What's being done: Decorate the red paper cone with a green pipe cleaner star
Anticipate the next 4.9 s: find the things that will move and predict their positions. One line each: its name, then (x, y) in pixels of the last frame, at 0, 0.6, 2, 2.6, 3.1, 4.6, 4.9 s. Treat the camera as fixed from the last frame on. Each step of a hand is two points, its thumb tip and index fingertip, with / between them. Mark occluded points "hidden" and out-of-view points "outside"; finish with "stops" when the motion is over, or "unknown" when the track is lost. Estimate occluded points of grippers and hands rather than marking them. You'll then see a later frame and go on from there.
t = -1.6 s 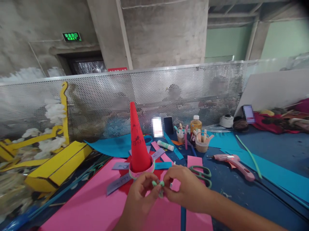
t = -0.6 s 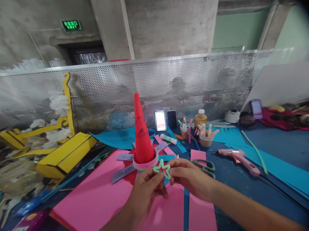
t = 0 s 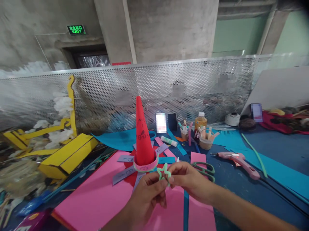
green pipe cleaner star: (164, 174) (162, 172) (161, 172) (159, 172) (159, 171) (159, 173) (160, 175)
left hand: (168, 180)/(164, 188) (166, 179)/(164, 183) (164, 178)/(163, 182) (166, 178)/(164, 179) (165, 177)/(163, 176) (158, 180)/(158, 184) (159, 185)/(160, 188)
right hand: (167, 182)/(168, 179) (166, 185)/(166, 182) (167, 179)/(166, 183) (166, 181)/(167, 183) (163, 177)/(165, 179) (168, 180)/(166, 183) (171, 184)/(169, 185)

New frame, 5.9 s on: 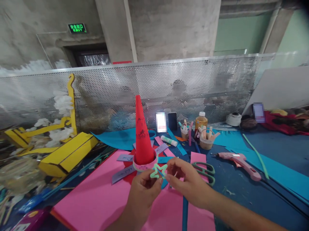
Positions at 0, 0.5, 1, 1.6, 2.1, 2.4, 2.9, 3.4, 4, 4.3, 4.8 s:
green pipe cleaner star: (159, 171) (160, 175) (160, 174) (162, 180) (165, 184) (164, 185) (163, 183) (160, 177) (162, 171) (163, 177) (163, 172)
left hand: (164, 179)/(161, 181) (162, 184)/(158, 188) (159, 182)/(158, 186) (157, 182)/(160, 191) (158, 184)/(166, 188) (158, 183)/(165, 190) (158, 185)/(164, 189) (161, 178)/(162, 186) (161, 173)/(162, 180) (161, 172)/(162, 172) (164, 173)/(163, 177)
right hand: (165, 176)/(168, 176) (162, 179)/(167, 183) (162, 178)/(166, 182) (166, 187)/(165, 183) (169, 189)/(165, 185) (168, 190)/(165, 185) (168, 191)/(165, 187) (166, 182)/(166, 179) (168, 172)/(171, 173) (168, 179)/(169, 178) (162, 177)/(166, 179)

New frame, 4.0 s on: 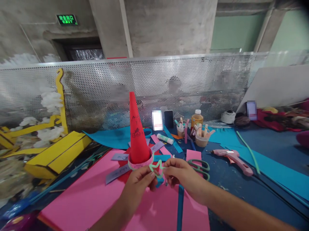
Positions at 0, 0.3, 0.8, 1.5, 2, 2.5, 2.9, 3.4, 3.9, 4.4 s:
green pipe cleaner star: (157, 170) (158, 176) (158, 171) (158, 176) (159, 180) (160, 183) (160, 183) (159, 184) (162, 178) (160, 177)
left hand: (157, 172)/(157, 178) (156, 170)/(157, 171) (159, 172)/(158, 176) (157, 171)/(157, 168) (159, 172)/(156, 176) (161, 174)/(158, 180) (161, 173)/(157, 182) (162, 174)/(157, 183) (163, 178)/(159, 178) (161, 176)/(156, 180)
right hand: (164, 171)/(166, 171) (163, 177)/(164, 177) (157, 176)/(162, 178) (160, 178)/(164, 181) (159, 178)/(160, 175) (159, 174)/(159, 176) (160, 177)/(159, 178) (161, 177)/(161, 178) (160, 178)/(158, 174) (162, 180)/(159, 175)

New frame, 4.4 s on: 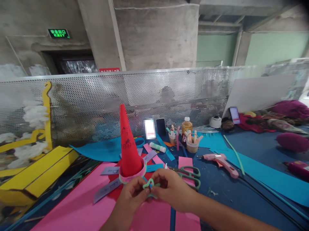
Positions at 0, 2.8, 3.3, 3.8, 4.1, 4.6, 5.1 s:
long green pipe cleaner: (236, 153) (235, 151) (240, 144) (201, 143) (181, 162) (183, 163) (185, 163)
left hand: (152, 188)/(147, 192) (147, 180)/(141, 181) (147, 183)/(142, 185) (149, 188)/(141, 191) (148, 188)/(139, 191) (148, 179)/(145, 182) (151, 185)/(151, 181)
right hand: (153, 191)/(150, 187) (245, 156)/(236, 164) (243, 141)/(238, 144) (180, 157)/(175, 160) (161, 184)/(156, 187) (164, 180)/(160, 183) (165, 179)/(160, 182)

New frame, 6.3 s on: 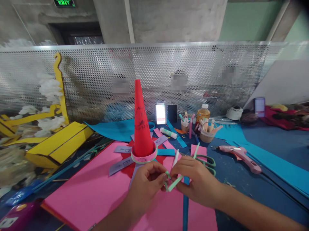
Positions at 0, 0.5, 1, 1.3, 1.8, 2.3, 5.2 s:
green pipe cleaner star: (167, 180) (167, 179) (169, 177) (170, 177) (170, 187) (168, 181) hidden
long green pipe cleaner: (191, 165) (193, 162) (194, 161) (193, 162) (188, 172) (190, 167) (192, 168)
left hand: (173, 174)/(166, 176) (170, 171)/(164, 173) (171, 175)/(169, 178) (170, 177)/(167, 180) (169, 187)/(165, 184) (170, 182)/(166, 183) unknown
right hand: (176, 179)/(172, 181) (177, 177)/(172, 179) (179, 177)/(173, 179) (174, 180)/(172, 183) (171, 189)/(173, 198) (173, 190)/(175, 193) (179, 194)/(177, 198)

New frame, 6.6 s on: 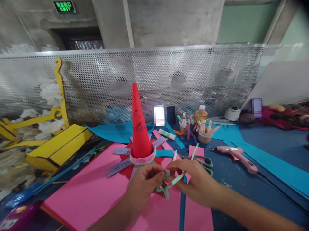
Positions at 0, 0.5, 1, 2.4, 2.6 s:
green pipe cleaner star: (165, 184) (166, 181) (166, 182) (163, 179) (161, 178)
left hand: (167, 172)/(164, 175) (171, 178)/(165, 174) (171, 177)/(163, 178) (169, 180)/(163, 179) (168, 180)/(162, 180)
right hand: (177, 181)/(165, 175) (178, 181)/(166, 176) (179, 186)/(169, 181) (177, 189)/(169, 183) (175, 191)/(167, 185)

